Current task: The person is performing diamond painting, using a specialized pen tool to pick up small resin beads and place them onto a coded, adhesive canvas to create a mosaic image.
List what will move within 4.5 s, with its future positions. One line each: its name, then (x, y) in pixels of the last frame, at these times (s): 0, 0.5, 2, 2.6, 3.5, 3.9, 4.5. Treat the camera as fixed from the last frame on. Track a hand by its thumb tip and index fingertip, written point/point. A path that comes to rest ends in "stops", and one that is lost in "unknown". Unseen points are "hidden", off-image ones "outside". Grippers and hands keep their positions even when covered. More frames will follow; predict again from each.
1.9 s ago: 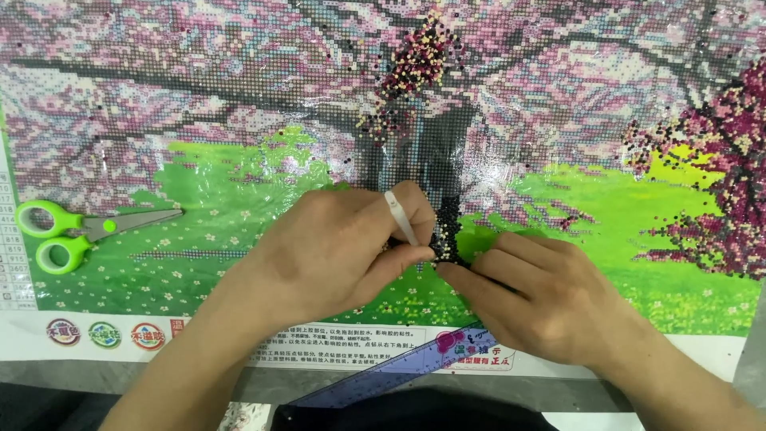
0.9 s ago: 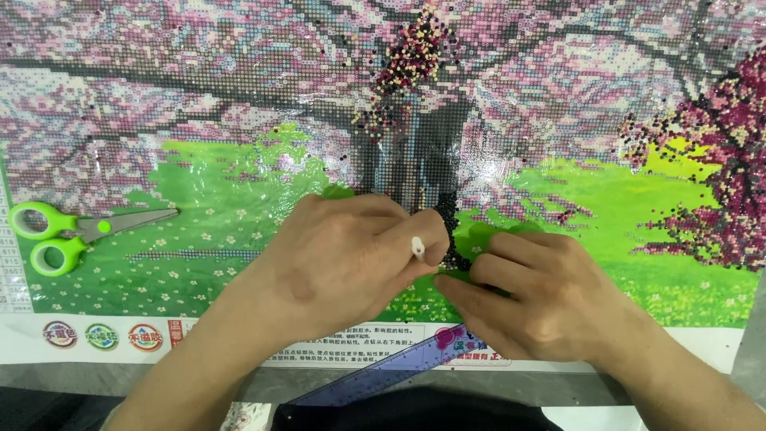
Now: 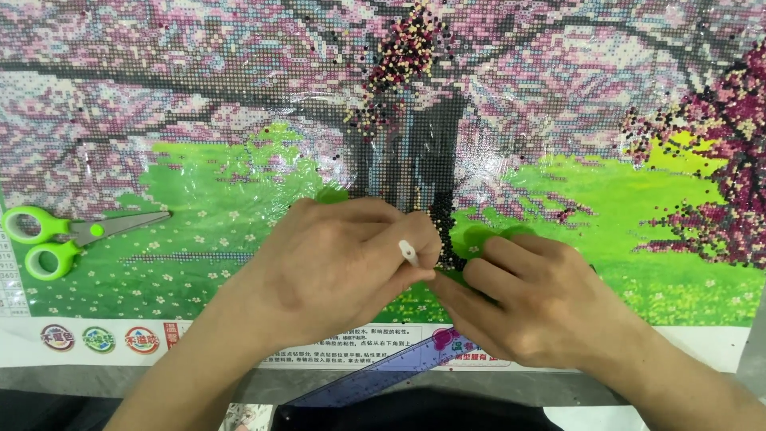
translucent white diamond painting pen: (409, 254) (412, 248) (381, 353) outside outside outside (356, 242)
left hand: (426, 262)/(416, 255) (428, 274)/(420, 260) (488, 423)/(446, 394) outside (495, 424)/(510, 398) (509, 411)/(479, 424) (447, 280)/(428, 246)
right hand: (436, 296)/(453, 291) (439, 300)/(446, 286) (548, 410)/(534, 392) (544, 392)/(543, 384) (541, 367)/(529, 353) (521, 362)/(520, 336) (511, 310)/(518, 267)

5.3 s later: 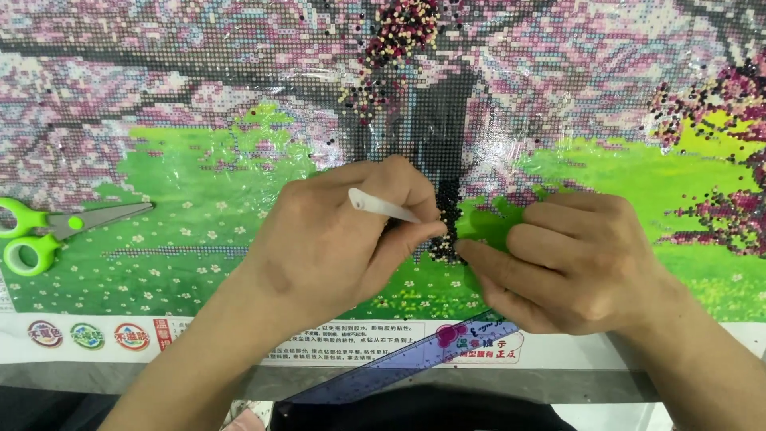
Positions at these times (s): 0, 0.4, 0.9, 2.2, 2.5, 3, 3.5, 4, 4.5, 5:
translucent white diamond painting pen: (390, 210) (392, 206) (385, 197) (354, 178) (348, 175) (341, 168) (324, 170) (327, 181) (316, 175) (301, 187)
left hand: (439, 223)/(418, 214) (437, 221)/(420, 207) (435, 221)/(415, 209) (424, 210)/(399, 191) (423, 211)/(401, 191) (418, 210)/(392, 184) (406, 210)/(384, 191) (410, 221)/(382, 196) (402, 215)/(375, 197) (403, 237)/(368, 212)
right hand: (468, 257)/(468, 254) (467, 256)/(468, 253) (467, 255)/(466, 249) (439, 275)/(435, 231) (432, 277)/(426, 234) (433, 284)/(427, 228) (429, 292)/(427, 234) (428, 296)/(429, 242) (427, 305)/(428, 235) (431, 309)/(429, 235)

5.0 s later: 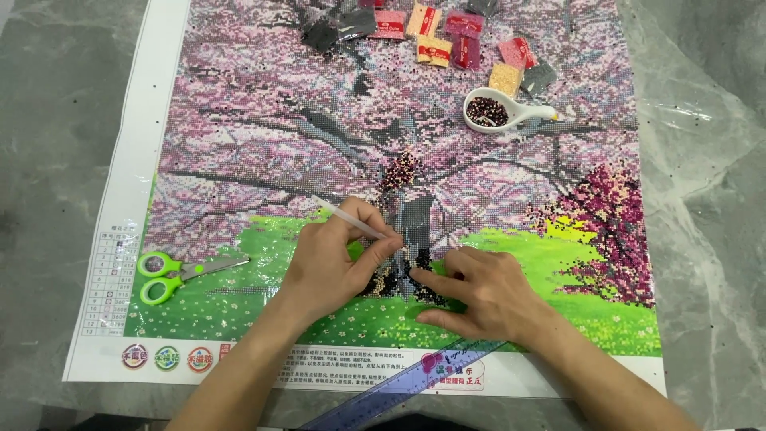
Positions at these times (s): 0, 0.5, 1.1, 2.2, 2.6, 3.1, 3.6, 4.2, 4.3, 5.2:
translucent white diamond painting pen: (357, 223) (363, 226) (361, 233) (391, 268) (353, 328) (331, 317) (326, 300) (418, 328) (423, 328) (444, 315)
left hand: (399, 246)/(384, 236) (398, 239)/(382, 232) (400, 247)/(383, 239) (436, 296)/(422, 289) (388, 342)/(383, 335) (370, 328)/(359, 325) (368, 314)/(356, 306) (476, 370)/(459, 349) (480, 372)/(463, 351) (489, 370)/(476, 350)
right hand: (416, 316)/(414, 277) (481, 247)/(460, 217) (473, 260)/(467, 230) (464, 295)/(470, 269) (454, 274)/(451, 266) (402, 384)/(407, 348) (448, 312)/(452, 301) (499, 393)/(493, 381) (499, 397)/(495, 383) (491, 389)/(481, 379)

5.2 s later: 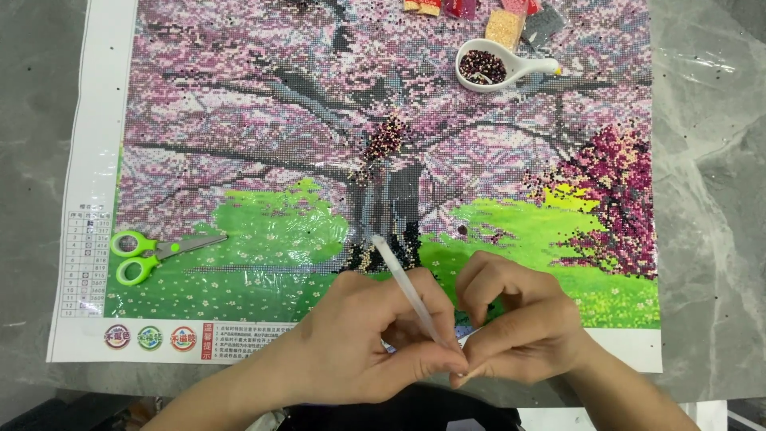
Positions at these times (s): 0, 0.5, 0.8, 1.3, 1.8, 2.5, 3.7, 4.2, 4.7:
translucent white diamond painting pen: (414, 299) (426, 277) (419, 272) (421, 271) (408, 259) (385, 242) (420, 235) (408, 236) (392, 338)
left hand: (461, 359)/(449, 336) (455, 337)/(439, 321) (456, 327)/(442, 313) (461, 328)/(443, 313) (449, 308)/(437, 298) (424, 263)/(419, 260) (435, 255)/(436, 248) (429, 260)/(432, 249) (411, 324)/(413, 312)
right hand: (464, 377)/(455, 365) (449, 361)/(440, 350) (457, 357)/(447, 348) (460, 357)/(449, 345) (468, 343)/(466, 330) (449, 325)/(431, 280) (456, 324)/(442, 280) (454, 324)/(445, 285) (457, 335)/(443, 294)

